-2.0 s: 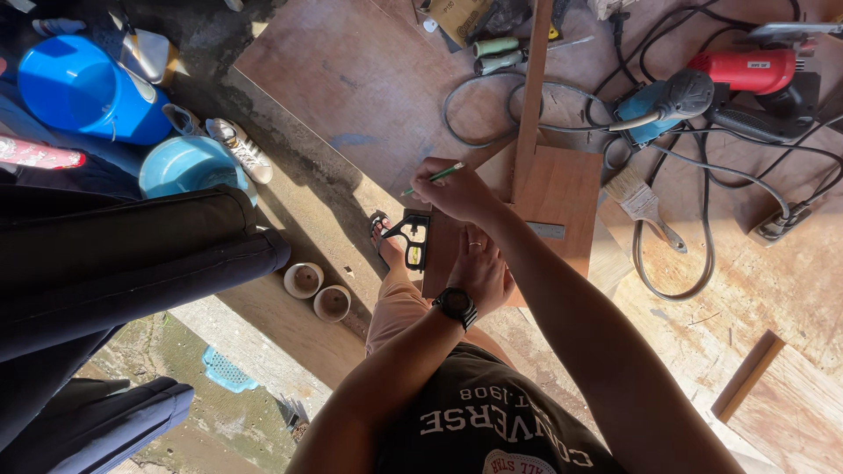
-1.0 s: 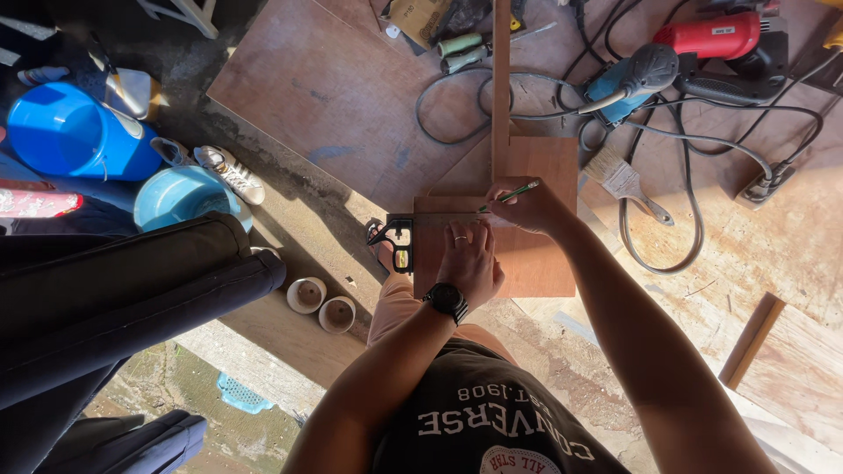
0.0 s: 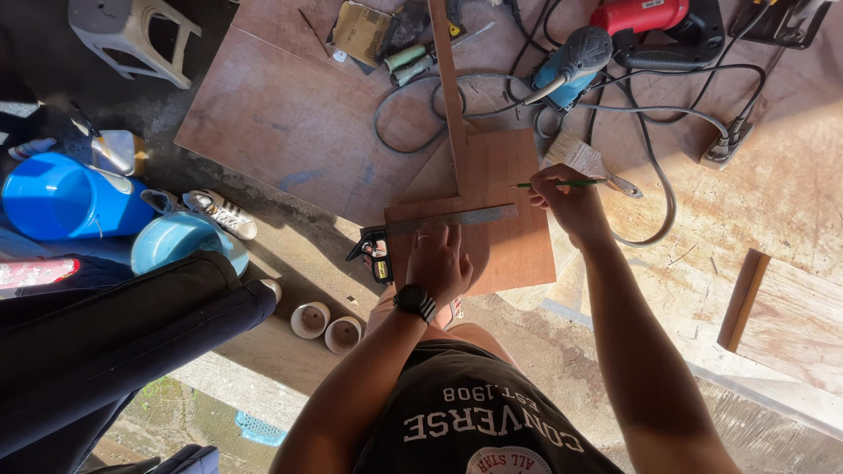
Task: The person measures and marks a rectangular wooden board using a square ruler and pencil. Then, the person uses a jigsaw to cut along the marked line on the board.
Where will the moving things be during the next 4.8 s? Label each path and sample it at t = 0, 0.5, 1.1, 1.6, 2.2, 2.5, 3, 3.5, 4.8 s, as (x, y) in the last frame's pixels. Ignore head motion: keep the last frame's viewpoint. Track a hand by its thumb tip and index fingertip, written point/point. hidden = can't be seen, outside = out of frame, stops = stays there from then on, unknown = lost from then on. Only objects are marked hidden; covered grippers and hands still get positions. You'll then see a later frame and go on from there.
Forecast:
green pencil: (560, 183) (457, 266) (512, 260) (656, 282) (627, 243) (615, 233) (590, 210) (575, 215) (569, 216)
combination square ruler: (431, 222) (423, 224) (433, 225) (582, 217) (565, 217) (536, 214) (520, 215) (512, 216) (499, 217)
notched wooden board: (482, 226) (484, 234) (484, 231) (484, 231) (503, 209) (500, 218) (490, 220) (489, 218) (475, 214)
left hand: (465, 262)/(453, 227) (366, 253)/(358, 257) (414, 258)/(413, 262) (594, 282)/(595, 260) (505, 232)/(498, 200) (479, 226)/(481, 211) (449, 230)/(445, 218) (445, 229)/(440, 219) (441, 233)/(399, 215)
right hand: (533, 184)/(530, 183) (436, 278)/(433, 257) (483, 266)/(488, 231) (642, 262)/(626, 232) (597, 215)/(596, 217) (594, 221)/(598, 218) (568, 213)/(572, 200) (555, 218)/(560, 200) (545, 219)/(552, 201)

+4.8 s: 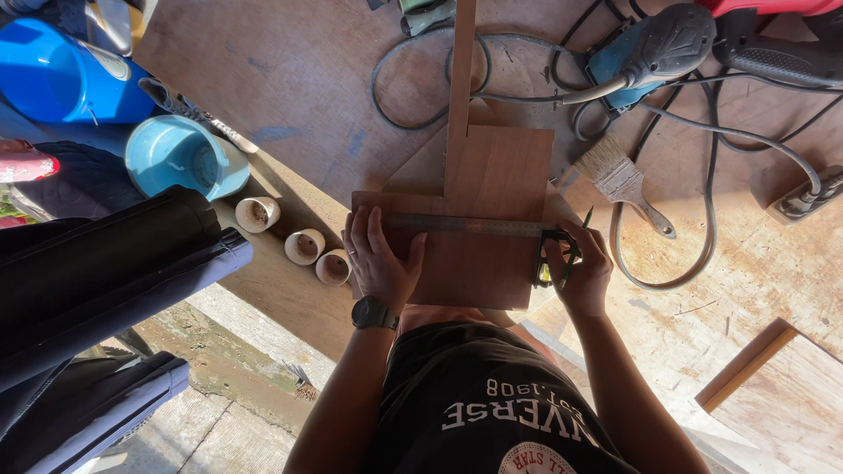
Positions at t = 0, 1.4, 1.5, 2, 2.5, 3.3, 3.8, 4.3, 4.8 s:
green pencil: (577, 245) (576, 245) (578, 245) (578, 246) (577, 247) (577, 246) (597, 239) (579, 248) (575, 248)
left hand: (424, 234)/(376, 207) (393, 225)/(361, 228) (392, 224)/(361, 226) (394, 227)/(362, 228) (397, 225)/(360, 225) (459, 248)/(444, 230) (488, 274)/(485, 227) (473, 270)/(471, 226) (467, 277)/(450, 228)
right hand: (549, 239)/(563, 222) (550, 243)/(562, 227) (549, 244)/(562, 226) (549, 243)/(562, 227) (549, 242)/(562, 225) (548, 241)/(563, 225) (597, 230)/(589, 204) (555, 241)/(563, 224) (549, 243)/(559, 226)

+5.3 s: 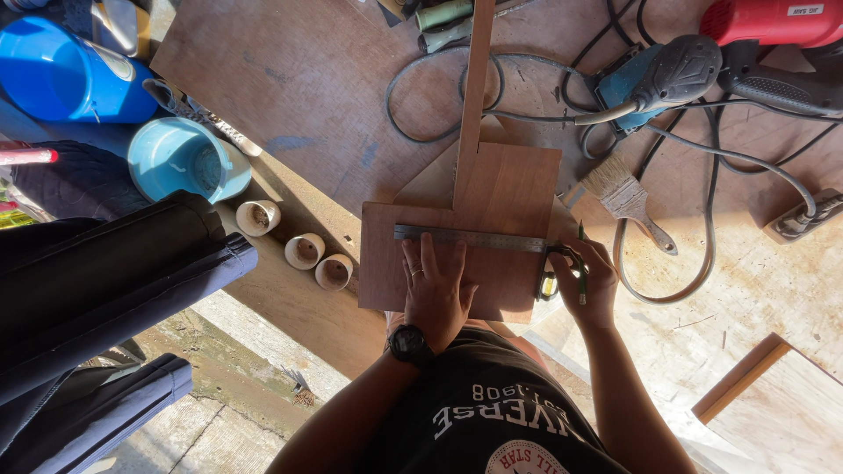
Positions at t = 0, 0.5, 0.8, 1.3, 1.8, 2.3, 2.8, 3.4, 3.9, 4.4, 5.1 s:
green pencil: (582, 263) (581, 262) (582, 262) (582, 262) (582, 263) (583, 263) (583, 263) (582, 263) (534, 249) (511, 236) (609, 239)
combination square ruler: (494, 242) (493, 242) (494, 242) (494, 241) (494, 242) (495, 241) (494, 241) (493, 241) (481, 239) (475, 236) (496, 242)
left hand: (474, 290)/(461, 240) (476, 287)/(460, 239) (474, 286)/(460, 239) (473, 286)/(460, 238) (473, 286)/(459, 238) (473, 285)/(459, 238) (474, 285)/(459, 238) (484, 289)/(461, 239) (486, 286)/(478, 238) stops
right hand: (557, 256)/(566, 239) (556, 255)/(565, 240) (556, 256)/(565, 240) (557, 256)/(566, 240) (556, 256)/(565, 242) (556, 256)/(566, 241) (555, 256)/(566, 241) (555, 256)/(565, 241) (506, 240)/(501, 232) (492, 234)/(485, 228) (584, 235)/(582, 231)

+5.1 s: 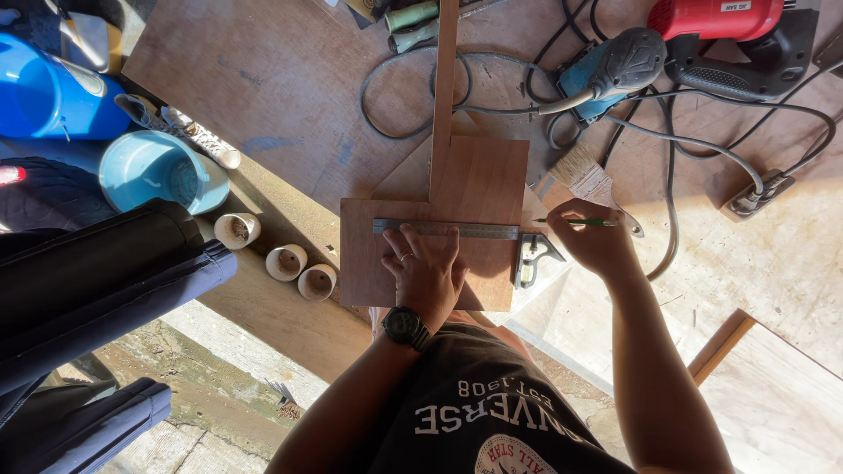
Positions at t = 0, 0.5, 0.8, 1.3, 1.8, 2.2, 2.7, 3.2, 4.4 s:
green pencil: (577, 221) (494, 208) (427, 194) (402, 191) (427, 190) (510, 198) (551, 229) (685, 273) (637, 379)
combination square ruler: (472, 232) (465, 229) (431, 226) (458, 229) (458, 228) (463, 229) (474, 231) (640, 213) (662, 344)
notched wooden board: (447, 236) (450, 236) (455, 233) (458, 230) (455, 230) (452, 234) (443, 228) (438, 220) (437, 206)
left hand: (464, 271)/(454, 229) (465, 271)/(455, 230) (464, 269)/(453, 237) (464, 268)/(451, 240) (464, 269)/(452, 240) (464, 268)/(454, 230) (452, 270)/(440, 228) (376, 242)/(363, 223) (493, 344)/(494, 327)
right hand: (554, 219)/(552, 216) (502, 217)/(505, 225) (430, 209)/(441, 212) (387, 202)/(383, 200) (409, 198)/(405, 199) (491, 205)/(487, 204) (534, 250)/(544, 229) (658, 276)/(649, 267) (611, 352)/(622, 357)

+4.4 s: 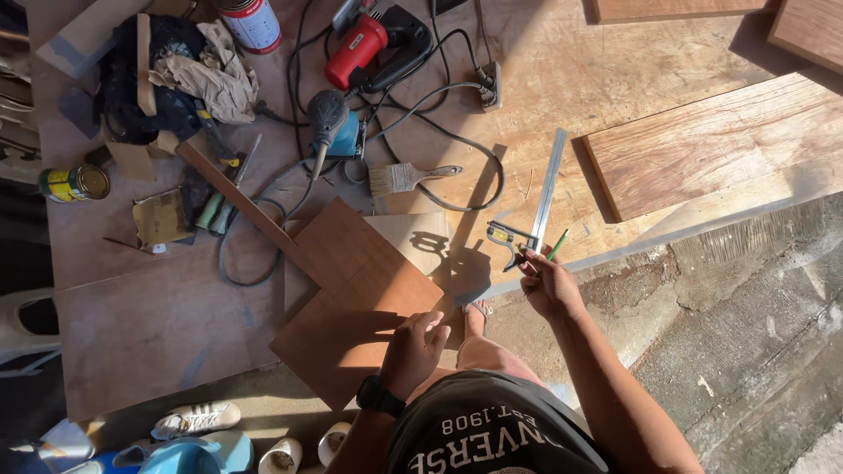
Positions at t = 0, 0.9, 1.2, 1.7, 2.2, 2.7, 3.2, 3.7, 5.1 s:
green pencil: (555, 248) (558, 103) (552, 77) (538, 85) stops
combination square ruler: (540, 213) (539, 83) (540, 67) (539, 86) stops
notched wooden board: (356, 296) (356, 296) (356, 296) (353, 303) (365, 292) (352, 302) (355, 298) (402, 307) (349, 249)
left hand: (445, 327)/(439, 317) (487, 269)/(479, 262) (481, 269)/(471, 261) (443, 283)/(437, 281) (315, 354)/(300, 345) (258, 363)/(287, 358) (252, 298)/(250, 337) (380, 222)/(356, 251) (347, 114)/(307, 86)
right hand: (527, 251)/(538, 246) (536, 113)/(539, 117) (553, 99)/(552, 87) (467, 175)/(461, 165) (401, 264)/(401, 245) (374, 263)/(384, 249) (416, 257)/(426, 241) (485, 272)/(494, 266) (372, 97)/(382, 95)

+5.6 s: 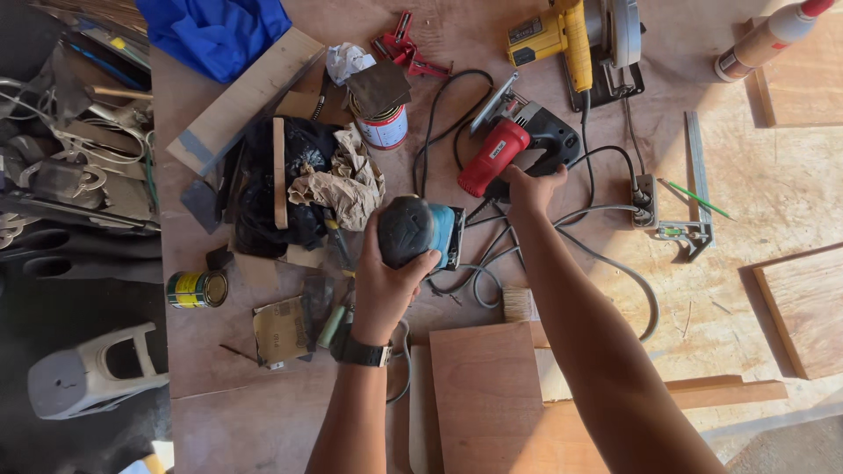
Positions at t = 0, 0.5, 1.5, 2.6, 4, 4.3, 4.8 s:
blue and grey palm sander: (416, 233) (293, 268) (423, 162) (415, 167) stops
red and black jigsaw: (515, 146) (521, 161) outside outside outside outside outside
left hand: (437, 249)/(389, 205) (314, 286)/(257, 253) (441, 188)/(420, 138) (443, 245)/(446, 221) (559, 272)/(545, 264) outside unknown
right hand: (503, 169)/(559, 165) (542, 151)/(549, 162) outside outside outside outside outside

